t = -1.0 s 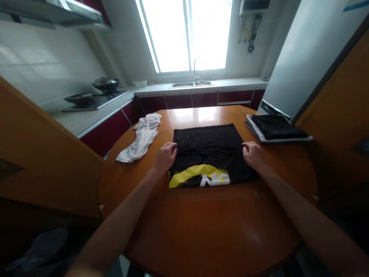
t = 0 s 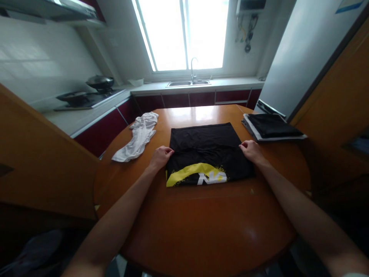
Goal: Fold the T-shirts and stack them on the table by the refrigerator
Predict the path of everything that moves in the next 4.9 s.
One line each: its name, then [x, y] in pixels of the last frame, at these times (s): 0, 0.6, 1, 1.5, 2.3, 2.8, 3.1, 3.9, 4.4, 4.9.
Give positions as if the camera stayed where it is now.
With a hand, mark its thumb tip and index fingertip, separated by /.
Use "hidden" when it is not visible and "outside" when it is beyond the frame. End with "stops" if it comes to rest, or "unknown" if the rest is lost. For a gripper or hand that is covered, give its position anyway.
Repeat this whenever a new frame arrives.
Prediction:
black T-shirt with yellow and white print: [206, 154] [207, 154] [206, 154] [205, 154] [206, 153] [206, 153] [207, 153] [208, 153] [206, 153] [206, 172]
left hand: [173, 151]/[174, 153] [173, 152]/[173, 154] [173, 152]/[173, 154] [177, 149]/[179, 147] [197, 165]/[197, 154] [198, 168]/[200, 157] [179, 150]/[180, 148] [167, 187]/[174, 184] [166, 184]/[173, 184] [153, 208]/[160, 208]
right hand: [240, 146]/[240, 148] [241, 145]/[240, 146] [227, 149]/[225, 149] [225, 149]/[223, 143] [219, 155]/[217, 146] [217, 165]/[215, 152] [244, 140]/[240, 135] [251, 178]/[246, 172] [256, 174]/[247, 172] [266, 197]/[260, 197]

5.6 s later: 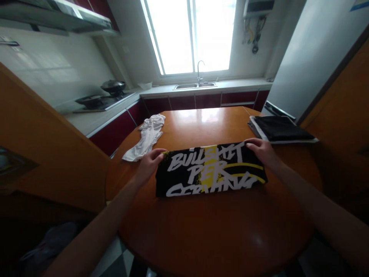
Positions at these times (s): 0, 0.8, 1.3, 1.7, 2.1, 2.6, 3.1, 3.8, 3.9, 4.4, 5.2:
left hand: [165, 155]/[167, 153] [173, 152]/[173, 152] [206, 168]/[208, 158] [204, 162]/[204, 153] [190, 156]/[188, 149] [198, 159]/[198, 151] [208, 171]/[207, 158] [200, 178]/[202, 159] [199, 178]/[202, 160] [200, 181]/[196, 180] [200, 179]/[198, 179]
right hand: [246, 145]/[243, 144] [235, 144]/[234, 144] [208, 168]/[207, 157] [212, 159]/[212, 149] [222, 152]/[228, 145] [217, 156]/[220, 145] [211, 164]/[211, 153] [205, 171]/[205, 158] stops

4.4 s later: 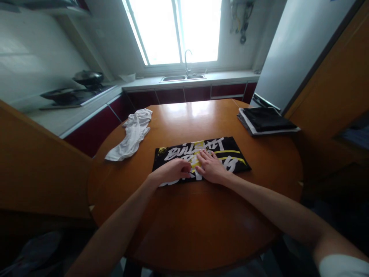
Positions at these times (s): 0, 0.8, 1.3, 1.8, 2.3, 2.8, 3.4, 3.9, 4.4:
left hand: [191, 177]/[187, 176] [191, 174]/[189, 174] [189, 172]/[188, 174] [189, 176]/[189, 176] [186, 176]/[188, 177] [190, 174]/[190, 177] [190, 175]/[192, 164] [187, 185]/[192, 156] [188, 159]/[189, 147]
right hand: [196, 167]/[196, 154] [196, 167]/[196, 155] [196, 167]/[196, 154] [196, 167]/[196, 155] [196, 167]/[196, 156] [196, 167]/[196, 155] [196, 167]/[196, 155] [191, 176]/[195, 155] [199, 156]/[203, 145]

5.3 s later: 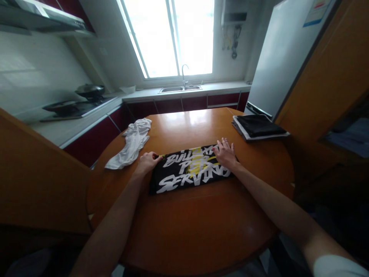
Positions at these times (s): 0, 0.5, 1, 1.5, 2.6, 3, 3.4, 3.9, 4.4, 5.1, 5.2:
black T-shirt with yellow and white print: [192, 168] [195, 167] [203, 164] [207, 163] [218, 160] [218, 159] [219, 159] [215, 162] [219, 162] stops
left hand: [162, 157]/[158, 158] [162, 159]/[160, 153] [186, 164]/[187, 149] [189, 167]/[189, 153] [207, 185]/[213, 171] [207, 183]/[215, 171] [203, 173]/[210, 163] [210, 155]/[207, 146] [209, 152]/[208, 146] [221, 170]/[221, 158] [221, 169]/[221, 158]
right hand: [214, 148]/[218, 141] [206, 154]/[203, 152] [188, 169]/[184, 168] [192, 167]/[192, 164] [223, 151]/[221, 145] [224, 149]/[224, 142] [229, 146]/[230, 140] [214, 150]/[218, 143] [227, 141]/[229, 138] [232, 141]/[233, 141] [234, 140]/[234, 142]

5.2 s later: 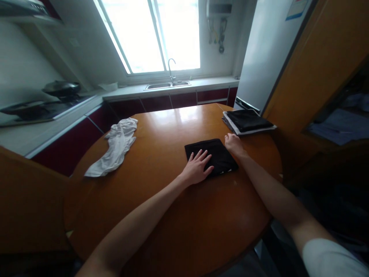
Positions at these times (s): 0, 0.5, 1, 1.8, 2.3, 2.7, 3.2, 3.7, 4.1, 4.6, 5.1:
black T-shirt with yellow and white print: [211, 158] [211, 157] [212, 158] [233, 143] [267, 123] [257, 108] [249, 119] [244, 122] [246, 119] [249, 120] [249, 120]
left hand: [213, 167]/[213, 156] [224, 181]/[228, 169] [198, 149]/[203, 152] [208, 155]/[207, 150] [250, 135]/[238, 123] [242, 116]/[236, 106] [238, 119]/[233, 111] [228, 119]/[228, 113] [196, 127]/[195, 124] [177, 147]/[178, 142] [181, 153]/[180, 146]
right hand: [225, 137]/[225, 139] [218, 149]/[228, 151] [220, 149]/[222, 150] [230, 125]/[227, 121] unknown

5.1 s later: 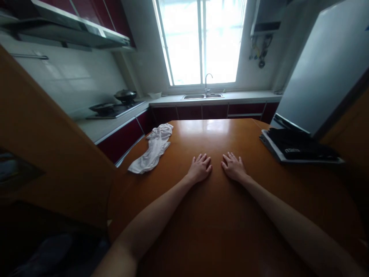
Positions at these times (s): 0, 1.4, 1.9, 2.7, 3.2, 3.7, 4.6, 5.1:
white T-shirt: [155, 148] [200, 159] [201, 162] [200, 157] [205, 152] [207, 151] [215, 159] [218, 159]
left hand: [212, 166]/[211, 158] [235, 191]/[238, 183] [191, 156]/[195, 152] [180, 152]/[180, 144] [182, 153]/[183, 150] [197, 157]/[198, 152] [191, 155]/[192, 155] [204, 160]/[206, 159]
right hand: [222, 162]/[223, 155] [232, 156]/[229, 153] [214, 178]/[212, 176] [224, 163]/[225, 163] [236, 159]/[236, 157] [225, 163]/[221, 152] [238, 157]/[231, 156] [221, 166]/[215, 156]

